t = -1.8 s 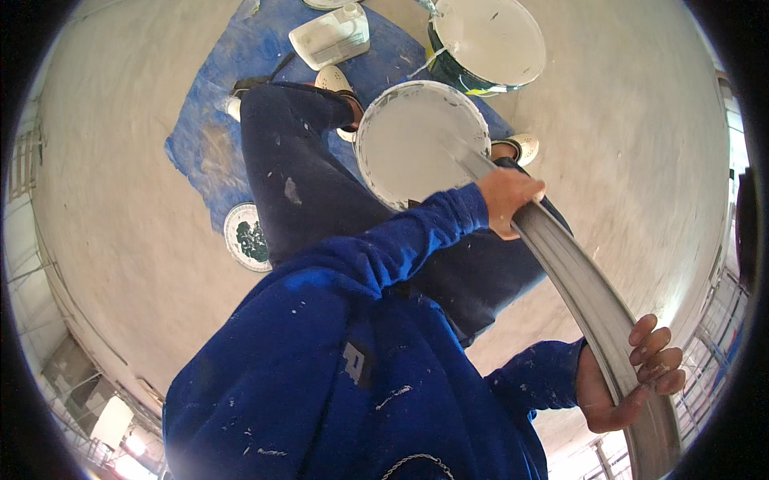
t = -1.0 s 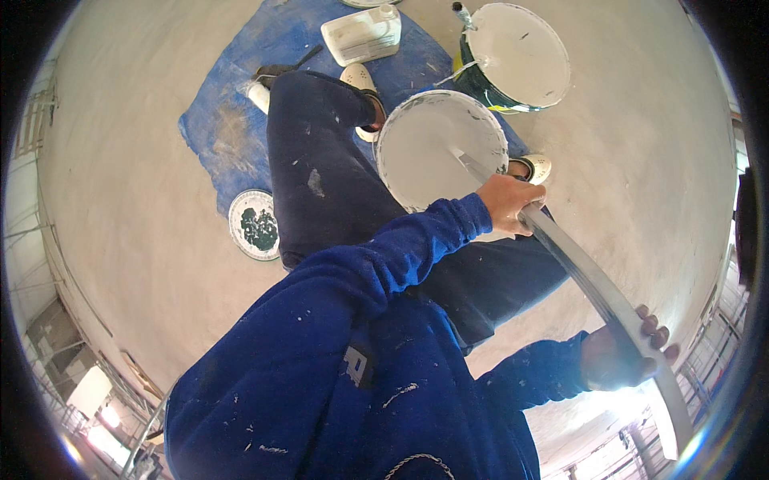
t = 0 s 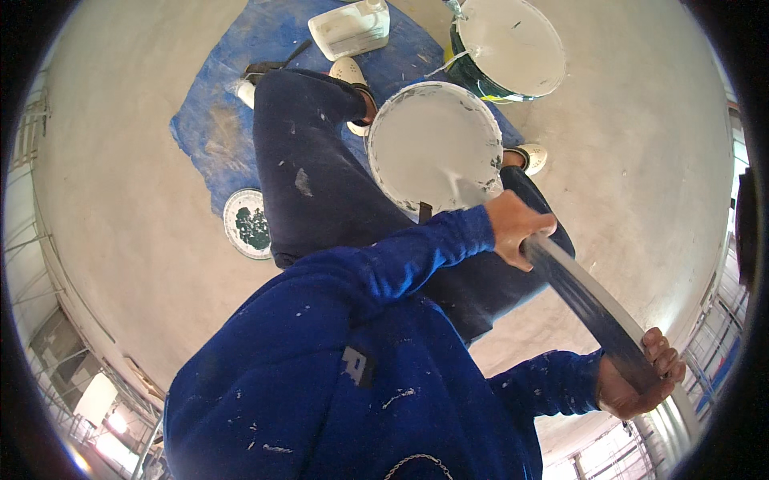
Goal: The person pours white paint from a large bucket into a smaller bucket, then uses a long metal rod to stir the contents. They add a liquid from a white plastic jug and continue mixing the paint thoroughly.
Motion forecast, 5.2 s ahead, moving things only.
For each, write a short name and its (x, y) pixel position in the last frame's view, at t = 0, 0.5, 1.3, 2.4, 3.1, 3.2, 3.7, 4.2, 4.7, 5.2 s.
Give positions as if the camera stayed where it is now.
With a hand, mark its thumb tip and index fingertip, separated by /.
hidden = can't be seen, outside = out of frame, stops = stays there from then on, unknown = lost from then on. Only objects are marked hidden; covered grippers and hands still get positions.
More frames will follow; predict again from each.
long metal stirring rod: (577, 286) (575, 284) (562, 271) (575, 275) (578, 271) (584, 259) (580, 248) (599, 260) (587, 246) (565, 245)
left hand: (526, 262)/(540, 228) (523, 258)/(535, 228) (512, 241)/(515, 213) (518, 241)/(523, 214) (521, 241)/(525, 215) (528, 229)/(529, 202) (527, 225)/(529, 194) (542, 242)/(551, 204) (509, 212)/(513, 177) (508, 218)/(514, 186)
right hand: (665, 385)/(664, 375) (663, 381)/(664, 364) (648, 381)/(645, 374) (675, 370)/(666, 364) (684, 360)/(677, 359) (685, 362)/(679, 358) (694, 348)/(692, 346) (701, 367)/(722, 336) (659, 330)/(689, 301) (680, 340)/(678, 321)

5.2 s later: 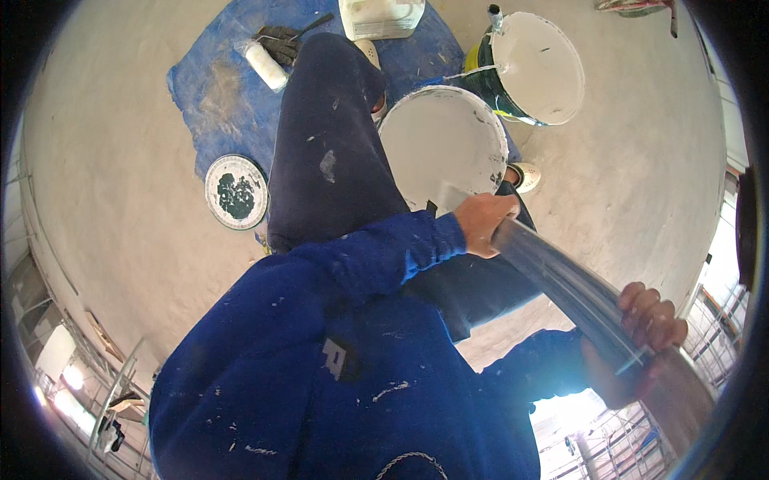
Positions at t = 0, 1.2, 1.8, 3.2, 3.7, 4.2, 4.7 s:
long metal stirring rod: (562, 278) (562, 305) (558, 309) (512, 335) (524, 325) (514, 331) (519, 312)
left hand: (506, 237)/(518, 210) (502, 250)/(516, 226) (503, 251)/(518, 232) (457, 262)/(478, 245) (465, 258)/(489, 240) (456, 262)/(480, 245) (463, 255)/(484, 231)
right hand: (650, 379)/(649, 364) (622, 391)/(625, 381) (602, 403)/(609, 394) (560, 405)/(567, 400) (563, 405)/(571, 401) (563, 412)/(573, 402) (560, 404)/(570, 398)

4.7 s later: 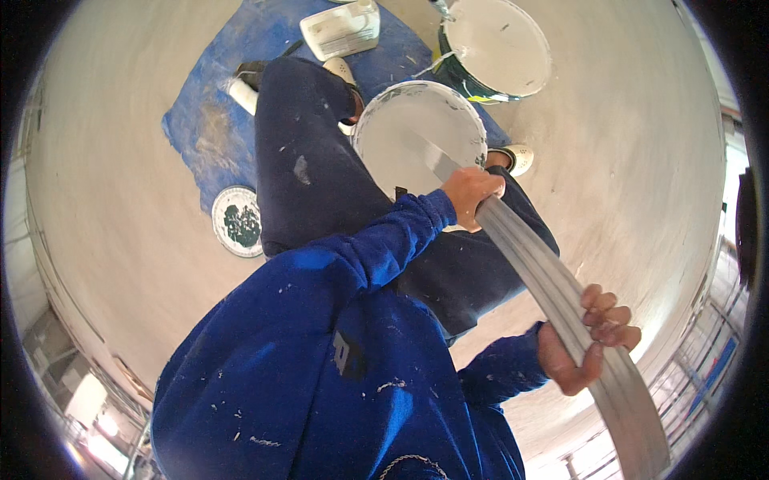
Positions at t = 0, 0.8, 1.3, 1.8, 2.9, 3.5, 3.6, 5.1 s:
long metal stirring rod: (543, 274) (539, 261) (668, 222) (441, 33) (448, 62) (432, 138) (435, 137) (461, 160)
left hand: (479, 236)/(494, 206) (488, 216)/(495, 192) (516, 199)/(528, 146) (478, 61)/(465, 25) (509, 101)/(481, 76) (551, 171)/(516, 47) (588, 209)/(557, 43) (654, 294)/(682, 210)
right hand: (605, 354)/(615, 346) (593, 329)/(609, 327) (581, 186)/(615, 129) (654, 252)/(673, 211) unknown

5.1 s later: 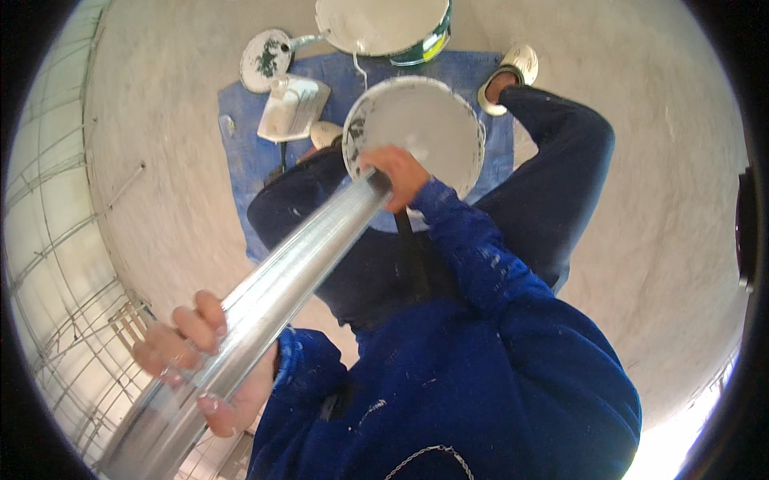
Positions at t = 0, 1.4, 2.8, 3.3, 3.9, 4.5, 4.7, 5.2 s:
long metal stirring rod: (288, 274) (280, 279) (283, 288) (292, 310) (285, 291) (309, 312) (287, 306) (302, 316)
left hand: (221, 408)/(175, 380) (228, 428)/(186, 399) (252, 440)/(202, 407) (250, 444)/(205, 407) (266, 452)/(209, 415) (270, 449)/(224, 412) (282, 462)/(222, 431) (257, 441)/(216, 404)
right hand: (372, 206)/(363, 180) (363, 214)/(357, 190) (358, 212)/(347, 192) (367, 226)/(350, 207) (368, 216)/(353, 196) (382, 225)/(363, 207) (363, 217)/(347, 197) (378, 237)/(357, 220)

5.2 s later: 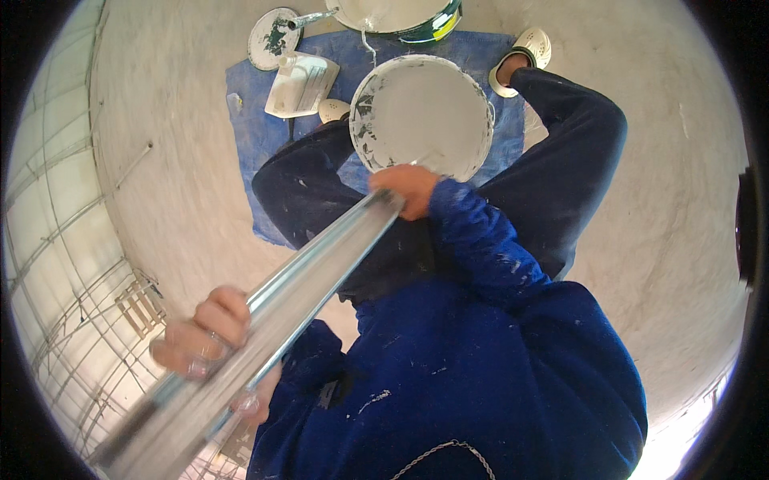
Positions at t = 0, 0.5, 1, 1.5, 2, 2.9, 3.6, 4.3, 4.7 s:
long metal stirring rod: (306, 282) (302, 256) (291, 281) (315, 270) (304, 253) (303, 291) (299, 280) (286, 266) (293, 260)
left hand: (249, 418)/(206, 375) (257, 409)/(207, 368) (249, 436)/(200, 395) (249, 424)/(204, 378) (240, 424)/(201, 379) (253, 423)/(215, 387) (255, 431)/(217, 391) (239, 420)/(202, 386) (268, 422)/(212, 391)
right hand: (390, 205)/(368, 186) (385, 181)/(370, 159) (382, 198)/(363, 181) (393, 195)/(373, 174) (395, 180)/(379, 158) (395, 193)/(371, 175) (390, 186)/(373, 173) (383, 181)/(364, 165) (382, 176)/(366, 161)

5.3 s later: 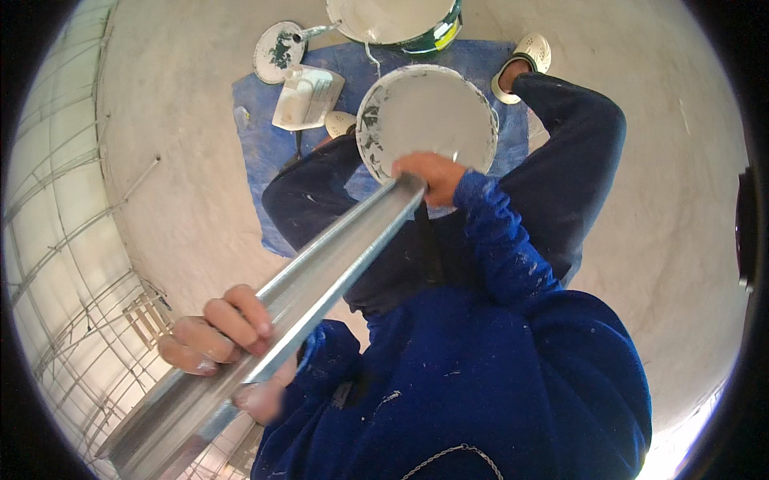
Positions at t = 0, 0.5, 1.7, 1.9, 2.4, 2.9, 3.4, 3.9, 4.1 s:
long metal stirring rod: (322, 271) (305, 264) (308, 290) (317, 261) (314, 276) (333, 279) (332, 269) (326, 265) (341, 287)
left hand: (255, 411)/(218, 377) (265, 420)/(218, 389) (293, 454)/(230, 404) (296, 444)/(230, 400) (314, 452)/(243, 412) (307, 435)/(234, 400) (281, 432)/(232, 393) (320, 457)/(245, 420) (324, 451)/(251, 405)

